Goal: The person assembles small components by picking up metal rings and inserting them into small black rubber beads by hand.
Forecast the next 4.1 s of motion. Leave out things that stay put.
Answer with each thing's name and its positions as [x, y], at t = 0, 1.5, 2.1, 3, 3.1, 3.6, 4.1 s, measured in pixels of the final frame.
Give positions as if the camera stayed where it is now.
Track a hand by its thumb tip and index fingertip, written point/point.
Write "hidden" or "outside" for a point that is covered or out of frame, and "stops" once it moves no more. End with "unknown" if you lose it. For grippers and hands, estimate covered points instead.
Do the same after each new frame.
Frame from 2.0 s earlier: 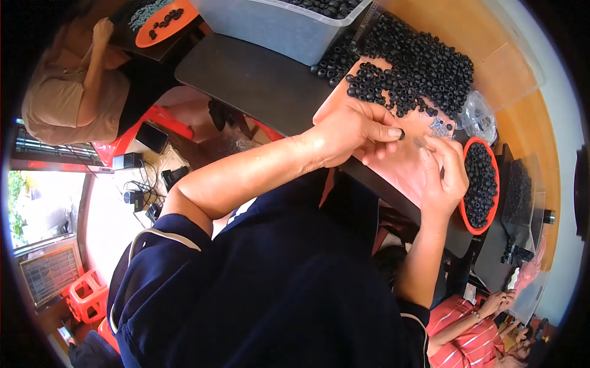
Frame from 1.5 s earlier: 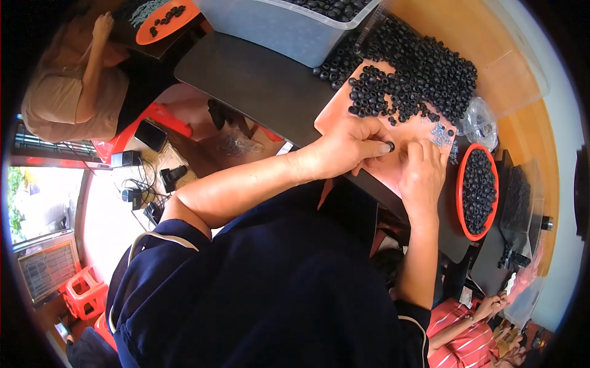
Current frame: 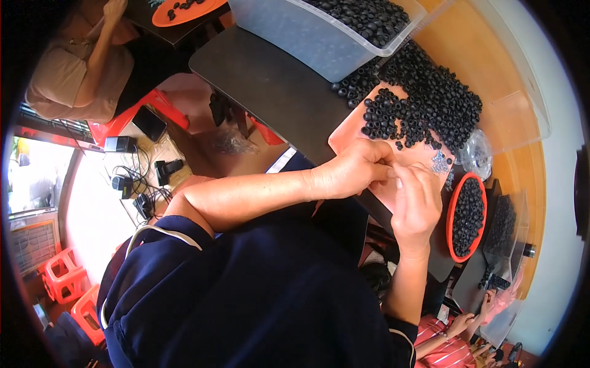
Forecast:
small black rubber bead: hidden [397, 169] [410, 123] [411, 165] [410, 165] [409, 169] [407, 168]
left hand: [394, 172]/[393, 175] [395, 169]/[394, 171] [406, 120]/[408, 127] [410, 164]/[409, 165] [408, 167]/[409, 165] [408, 174]/[406, 173] [405, 172]/[404, 172]
right hand: [404, 179]/[404, 165] [409, 171]/[407, 167] [376, 174]/[380, 173] [421, 163]/[421, 160] [418, 163]/[419, 159] [417, 173]/[418, 172] [414, 176]/[417, 170]

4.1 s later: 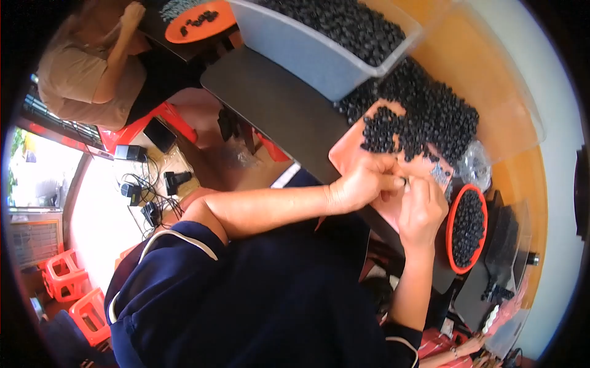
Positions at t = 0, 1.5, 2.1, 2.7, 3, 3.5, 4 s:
left hand: [401, 183]/[401, 184] [404, 182]/[402, 185] [406, 47]/[408, 33] [366, 153]/[368, 148] [364, 147]/[367, 141] [366, 169]/[374, 165] [365, 165]/[369, 159]
right hand: [409, 187]/[412, 181] [405, 186]/[410, 182] [442, 198]/[443, 192] [430, 182]/[433, 177] [426, 178]/[427, 174] [424, 182]/[423, 174] [434, 181]/[430, 177]

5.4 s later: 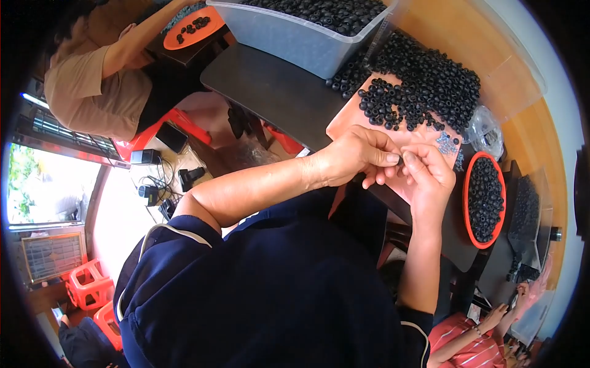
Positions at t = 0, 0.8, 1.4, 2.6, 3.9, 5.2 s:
small black rubber bead: [400, 159] [404, 163] hidden [411, 152] [388, 146] [366, 87]
left hand: [395, 156]/[398, 161] [397, 164]/[401, 161] [397, 151]/[399, 144] [406, 148]/[407, 154] [383, 141]/[386, 150] [357, 83]/[364, 89]
right hand: [406, 154]/[406, 149] [411, 162]/[414, 156] [428, 147]/[424, 144] [427, 155]/[426, 150] [382, 153]/[391, 140] [331, 127]/[336, 122]

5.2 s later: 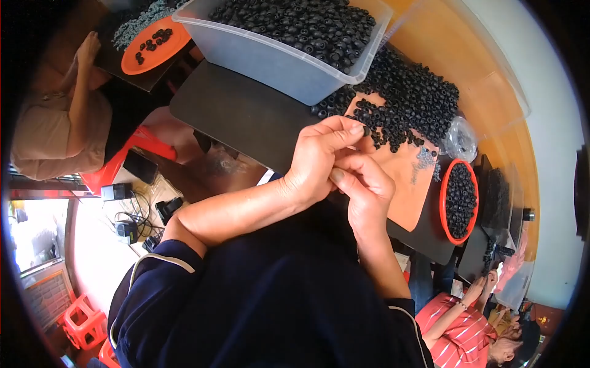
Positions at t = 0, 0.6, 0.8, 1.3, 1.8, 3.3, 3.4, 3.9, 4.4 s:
small black rubber bead: [366, 131] [379, 151] [382, 157] [389, 170] [395, 179] [394, 182] [393, 182] [404, 179] hidden
left hand: [357, 128]/[362, 131] [385, 161]/[386, 165] [387, 160]/[386, 159] [388, 171]/[387, 171] [392, 182]/[393, 179] [389, 185]/[388, 181] [388, 182]/[388, 178] [398, 184]/[396, 179] [413, 186]/[413, 185]
right hand: [330, 175]/[336, 170] [366, 202]/[366, 198] [407, 188]/[404, 183] [418, 182]/[417, 177] [402, 178]/[400, 175] [398, 186]/[399, 177] [395, 188]/[398, 178] [401, 187]/[408, 179] [443, 197]/[445, 196]

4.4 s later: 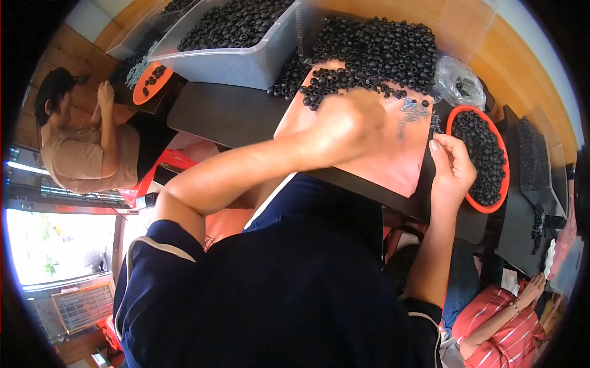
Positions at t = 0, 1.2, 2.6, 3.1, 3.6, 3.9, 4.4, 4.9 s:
left hand: [376, 131]/[372, 128] [359, 135]/[362, 121] [342, 79]/[339, 72] [332, 130]/[335, 127] [347, 136]/[355, 129] [354, 137]/[360, 127] [346, 139]/[351, 125] [348, 133]/[348, 124]
right hand: [433, 142]/[436, 140] [371, 130]/[370, 136] [382, 123]/[388, 124] [389, 119]/[392, 120] [392, 121]/[395, 121] [392, 122]/[396, 123] [392, 122]/[394, 123] [378, 127]/[380, 126]

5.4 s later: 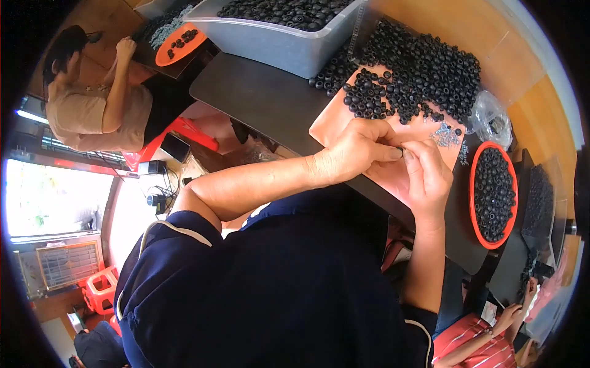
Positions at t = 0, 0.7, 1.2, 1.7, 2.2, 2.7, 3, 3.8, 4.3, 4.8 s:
small black rubber bead: [401, 151] [390, 151] [384, 151] [378, 89] [383, 96] [399, 133] [394, 136] [395, 143] [394, 144] hidden
left hand: [397, 154]/[396, 152] [387, 153]/[388, 157] [382, 154]/[386, 158] [368, 88]/[381, 93] [372, 92]/[384, 101] [396, 134]/[401, 136] [392, 141]/[395, 141] [391, 149]/[397, 145] [390, 149]/[391, 150] [384, 132]/[382, 129]
right hand: [406, 151]/[407, 146] [414, 130]/[414, 125] [389, 112]/[390, 108] [363, 138]/[364, 130] [358, 149]/[362, 143] [413, 124]/[411, 123] [400, 132]/[400, 132] [405, 146]/[402, 136] [395, 153]/[396, 138] [410, 152]/[416, 135]

